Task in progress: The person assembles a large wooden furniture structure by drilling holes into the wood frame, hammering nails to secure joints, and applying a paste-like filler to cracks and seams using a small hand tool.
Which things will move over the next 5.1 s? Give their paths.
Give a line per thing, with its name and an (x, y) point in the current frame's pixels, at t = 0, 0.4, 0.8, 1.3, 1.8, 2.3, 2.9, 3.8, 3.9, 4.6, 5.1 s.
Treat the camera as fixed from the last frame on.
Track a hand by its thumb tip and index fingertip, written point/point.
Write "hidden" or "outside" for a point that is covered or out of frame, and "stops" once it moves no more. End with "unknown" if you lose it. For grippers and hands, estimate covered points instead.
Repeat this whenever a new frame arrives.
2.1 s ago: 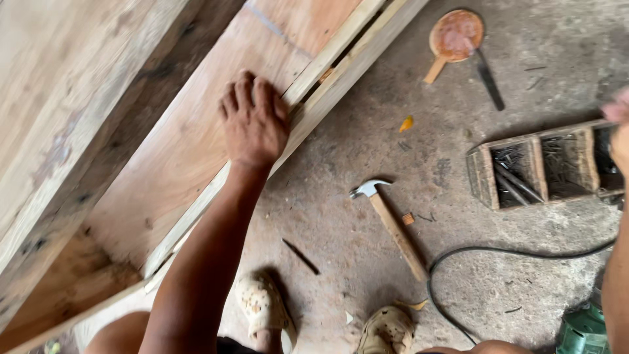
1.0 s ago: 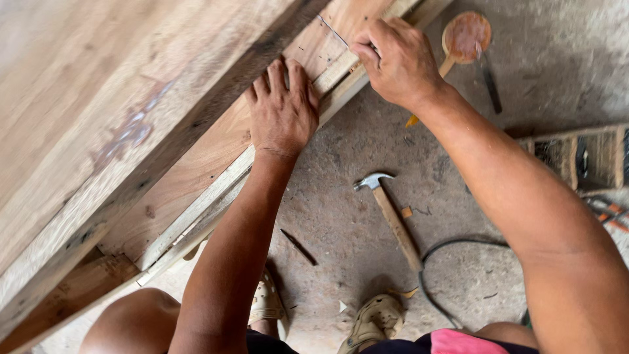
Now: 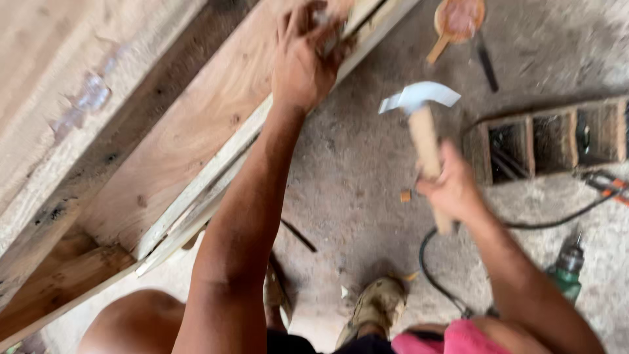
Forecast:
claw hammer with wooden handle: (428, 148) (407, 57) (411, 52) (396, 56) (433, 52) (396, 55) (393, 40) (387, 42) (374, 50) (416, 36) (412, 15)
left hand: (350, 51)/(341, 23) (351, 38)/(343, 18) (345, 39)/(341, 32) (299, 35)/outside (298, 37)/outside (292, 26)/outside (296, 2)/outside (307, 25)/outside (311, 22)/(305, 0) (311, 22)/outside (318, 24)/outside
right hand: (419, 179)/(428, 153) (416, 97)/(432, 21) (416, 92)/(426, 20) (422, 112)/(416, 33) (427, 92)/(452, 31) (420, 111)/(418, 32) (425, 88)/(420, 2) (405, 90)/(391, 3) (409, 93)/(378, 9) (410, 100)/(393, 24) (427, 70)/outside

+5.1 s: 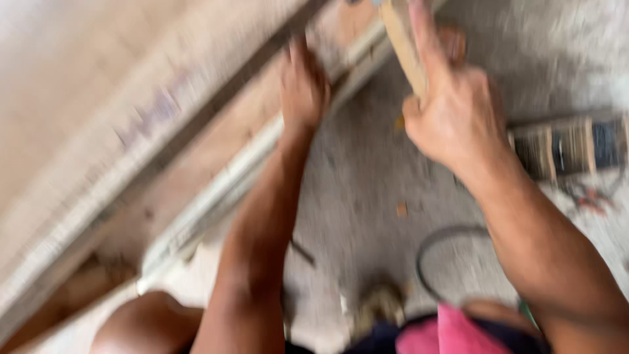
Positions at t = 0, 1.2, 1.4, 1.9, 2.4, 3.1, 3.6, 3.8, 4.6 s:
claw hammer with wooden handle: (406, 54) (410, 99) (448, 81) (436, 86) (415, 86) (418, 105) (498, 146) (492, 221) (440, 203)
left hand: (322, 57)/(312, 34) (333, 106)/(311, 51) (328, 109)/(305, 70) (332, 106)/(319, 56) (332, 107)/(318, 88) (342, 112)/(326, 62) (344, 113)/(325, 67) (338, 106)/(316, 72) (378, 156)/(378, 158)
right hand: (419, 97)/(409, 12) (410, 136)/(433, 68) (444, 109)/(492, 61) (429, 110)/(452, 37) (424, 105)/(445, 34) (432, 124)/(451, 49) (501, 169)/(521, 123) (497, 257)/(496, 204) (510, 214)/(506, 210)

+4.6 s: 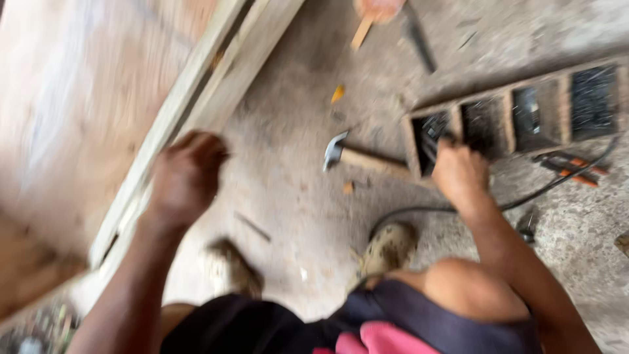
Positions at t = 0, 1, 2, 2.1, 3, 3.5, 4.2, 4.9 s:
claw hammer with wooden handle: (371, 161) (348, 173) (217, 58) (229, 38) (150, 59) (210, 35) (143, 54) (138, 84)
metal nail punch: (432, 146) (93, 69) (132, 53) (136, 47) (139, 38) (127, 39) (137, 34) (138, 38)
left hand: (220, 154)/(222, 157) (124, 86)/(113, 78) (143, 61)/(122, 45) (145, 58)/(126, 42) (146, 52)/(130, 36) (139, 51)/(135, 46) (148, 53)/(132, 38) (157, 65)/(146, 54)
right hand: (447, 157)/(445, 152) (361, 187)/(362, 173) (234, 103)/(173, 36) (209, 99)/(105, 36) (199, 97)/outside (218, 125)/(124, 24) (188, 92)/(39, 28) (172, 120)/(69, 57)

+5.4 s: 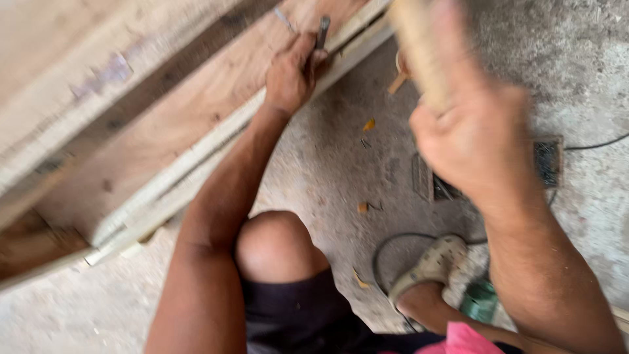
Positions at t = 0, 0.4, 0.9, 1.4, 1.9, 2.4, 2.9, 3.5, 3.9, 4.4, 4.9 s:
claw hammer with wooden handle: (423, 59) (417, 60) (415, 66) (506, 53) (534, 61) (496, 78) (399, 56) (513, 72) (549, 63) (516, 39) (565, 18)
metal nail punch: (321, 33) (322, 26) (323, 37) (323, 14) (329, 27) (320, 27) (327, 28) (311, 14) (323, 27) (326, 24) (325, 17)
left hand: (322, 47)/(321, 33) (321, 38)/(320, 21) (319, 40)/(317, 10) (325, 24)/(318, 19) (327, 41)/(330, 17) (321, 41)/(318, 32) (329, 38)/(325, 22) (316, 30)/(315, 19) (322, 37)/(319, 24) (324, 42)/(322, 20) (325, 31)/(321, 16)
right hand: (437, 107)/(451, 23) (416, 93)/(446, 25) (438, 95)/outside (472, 90)/(545, 10) (416, 99)/(425, 13) (468, 114)/(525, 44) (412, 88)/(430, 8) (483, 101)/(554, 30) (492, 90)/(531, 39) (442, 88)/outside (503, 36)/outside

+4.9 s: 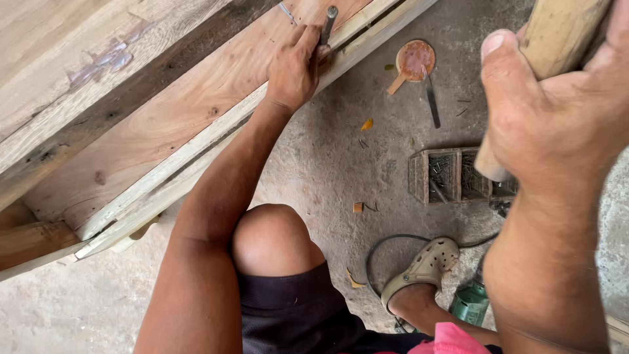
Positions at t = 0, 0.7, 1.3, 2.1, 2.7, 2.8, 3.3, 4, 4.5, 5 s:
claw hammer with wooden handle: (558, 41) (402, 57) (492, 59) (473, 78) (389, 70) (433, 52) (494, 59) (480, 57) (537, 62) (608, 261)
metal nail punch: (327, 27) (331, 18) (328, 26) (314, 27) (327, 42) (327, 32) (320, 35) (326, 27) (325, 14) (364, 159)
left hand: (327, 40)/(323, 26) (325, 38)/(325, 24) (324, 45)/(321, 32) (318, 40)/(313, 24) (323, 50)/(325, 36) (321, 49)/(321, 34) (324, 44)/(320, 33) (326, 42)/(318, 41) (330, 46)/(327, 32) (350, 171)/(354, 165)
right hand: (500, 55)/outside (419, 91)/(435, 30) (459, 70)/(498, 9) (457, 106)/(511, 16) (398, 103)/(413, 17) (408, 94)/(425, 12) (481, 79)/(513, 19) (462, 86)/(502, 11) (515, 91)/(558, 14) (586, 285)/(595, 255)

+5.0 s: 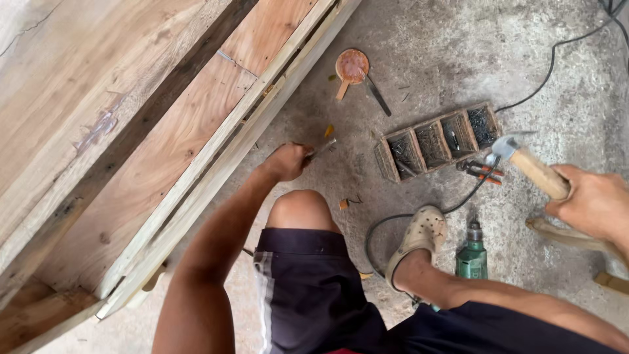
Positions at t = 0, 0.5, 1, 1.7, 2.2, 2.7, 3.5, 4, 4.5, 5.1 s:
claw hammer with wooden handle: (541, 174) (502, 150) (496, 164) (487, 183) stops
metal nail punch: (321, 148) (340, 151) (382, 151) (363, 165) stops
round wooden filler paddle: (352, 68) (352, 68) (352, 68) (352, 68) (352, 68) (355, 73) (335, 139) (392, 183) (395, 183) (390, 187)
metal putty knife: (376, 94) (376, 94) (376, 94) (363, 72) (371, 76) (385, 79) (382, 169) (412, 197) (403, 208) (406, 201)
left hand: (308, 162)/(310, 156) (328, 147)/(331, 145) (357, 153)/(367, 144) (234, 101)/(198, 75) (332, 103)/(321, 86) (336, 100)/(336, 91) (327, 171)/(319, 177) (372, 201)/(362, 201) stops
right hand: (549, 204)/(551, 173) (490, 160)/(503, 148) (443, 125)/(449, 112) (369, 89)/(375, 81) (380, 90)/(382, 88) (392, 97)/(396, 96) (390, 187)/(388, 185) (418, 216)/(418, 199) (409, 226)/(409, 208) (412, 219)/(413, 203)

